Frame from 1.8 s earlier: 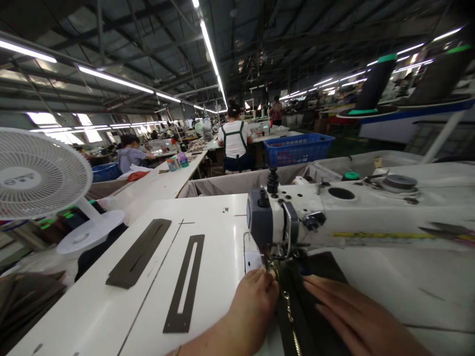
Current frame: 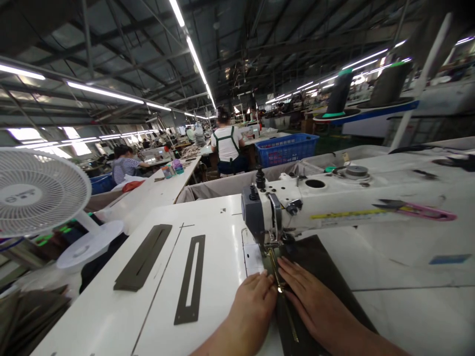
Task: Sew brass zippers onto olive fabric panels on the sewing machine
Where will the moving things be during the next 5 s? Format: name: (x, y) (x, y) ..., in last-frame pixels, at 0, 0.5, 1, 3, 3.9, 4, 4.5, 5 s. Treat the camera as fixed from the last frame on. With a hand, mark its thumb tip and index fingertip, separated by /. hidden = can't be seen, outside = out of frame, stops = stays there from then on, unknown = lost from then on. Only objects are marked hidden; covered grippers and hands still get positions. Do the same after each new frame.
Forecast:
olive fabric panel with brass zipper: (308, 287) (309, 285) (311, 282) (301, 266) (305, 258) (304, 255) (300, 254) (295, 252)
left hand: (277, 291)/(281, 288) (276, 284)/(278, 282) (272, 290)/(278, 280) (266, 275)/(272, 266) (272, 274)/(278, 273) (270, 269)/(277, 268) (266, 279)/(273, 268) (267, 267)/(271, 266)
right hand: (290, 291)/(276, 271) (288, 281)/(275, 263) (299, 330)/(283, 312) (280, 248)/(280, 255) (290, 280)/(271, 272) (288, 275)/(269, 266) (286, 276)/(274, 263) (290, 262)/(274, 258)

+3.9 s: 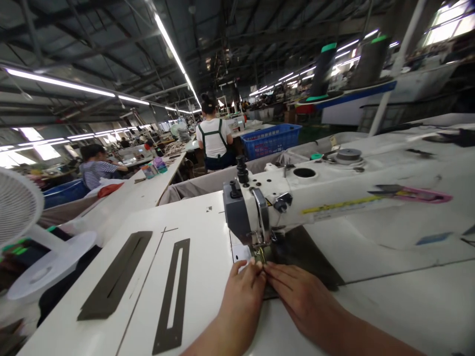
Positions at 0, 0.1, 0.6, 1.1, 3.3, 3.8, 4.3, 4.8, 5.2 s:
olive fabric panel with brass zipper: (297, 257) (295, 253) (291, 253) (285, 250) (304, 287) (307, 284) (309, 282) (312, 288) (313, 282)
left hand: (262, 279)/(269, 276) (261, 273)/(268, 271) (257, 285)/(264, 271) (257, 271)/(261, 268) (246, 268)/(254, 287) unknown
right hand: (282, 285)/(261, 276) (280, 279)/(259, 269) (278, 278)/(264, 265) (281, 264)/(264, 259) unknown

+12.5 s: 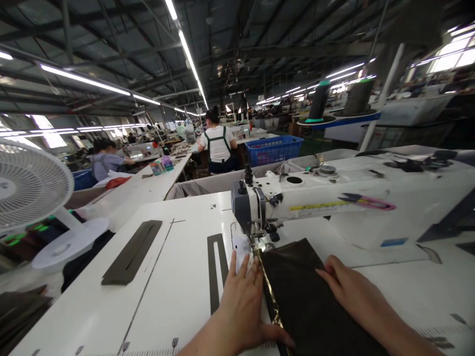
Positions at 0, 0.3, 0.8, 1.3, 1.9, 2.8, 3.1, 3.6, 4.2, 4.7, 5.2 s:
olive fabric panel with brass zipper: (304, 297) (307, 294) (302, 296) (298, 287) (300, 295) (301, 276) (300, 277) (303, 278) (294, 270) (291, 257) (292, 259)
slotted olive zipper facing strip: (217, 269) (217, 269) (222, 279) (236, 302) (269, 301) (253, 282) (251, 282) (260, 288) (267, 279) (266, 272) (269, 276)
left hand: (301, 346)/(268, 263) (302, 345)/(267, 261) outside/(232, 288) (226, 319)/(233, 294) (258, 281)/(264, 277) (250, 275)/(252, 278) (247, 275)/(251, 274) (257, 276)/(260, 271) (258, 266)/(260, 265) (255, 258)/(260, 257) (256, 260)/(260, 257)
right hand: (324, 264)/(331, 273) (279, 282)/(269, 259) (275, 290)/(267, 265) (270, 280)/(259, 260) (274, 287)/(259, 266) (260, 276)/(258, 254) (261, 274)/(259, 254) (272, 287)/(259, 259) (274, 280)/(258, 256) (275, 275)/(258, 250) (275, 271)/(257, 248)

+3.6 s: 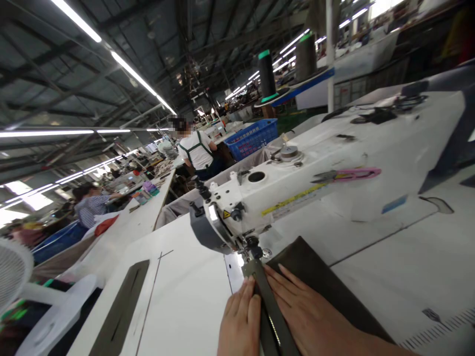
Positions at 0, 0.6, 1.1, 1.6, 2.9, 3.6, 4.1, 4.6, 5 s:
olive fabric panel with brass zipper: (308, 292) (295, 284) (287, 269) (289, 270) (293, 280) (294, 274) (287, 261) (284, 256) (279, 253)
slotted olive zipper facing strip: (269, 311) (267, 302) (261, 291) (265, 295) (265, 296) (264, 291) (259, 276) (258, 269) (255, 272)
left hand: (254, 310)/(259, 296) (254, 292)/(259, 287) (248, 285)/(256, 278) (251, 284)/(257, 276) (254, 307)/(261, 292) (259, 296)/(261, 290) (249, 276)/(253, 272) (249, 281)/(253, 273) (255, 291)/(254, 274)
right hand: (277, 316)/(253, 285) (279, 302)/(250, 282) (278, 294)/(249, 273) (276, 291)/(246, 271) unknown

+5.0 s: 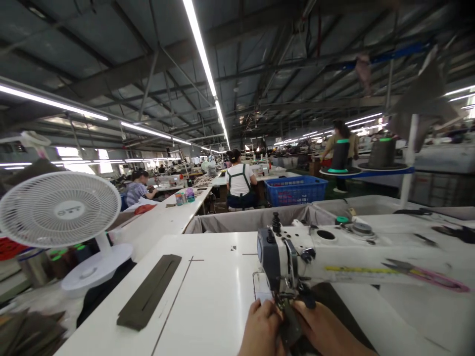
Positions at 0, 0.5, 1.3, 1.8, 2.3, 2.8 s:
olive fabric panel with brass zipper: (323, 316) (324, 320) (337, 326) (329, 318) (328, 309) (322, 305)
slotted olive zipper facing strip: (288, 321) (294, 325) (299, 331) (296, 324) (293, 312) (290, 309)
left hand: (282, 343)/(285, 323) (291, 330)/(293, 331) (289, 337)/(300, 334) (295, 347)/(300, 346) (290, 322)/(292, 322) (285, 314)/(287, 317)
right hand: (294, 310)/(285, 319) (300, 305)/(292, 309) (296, 296)/(303, 306) (320, 349)/(297, 333) (312, 321)/(297, 324) (306, 310)/(296, 313)

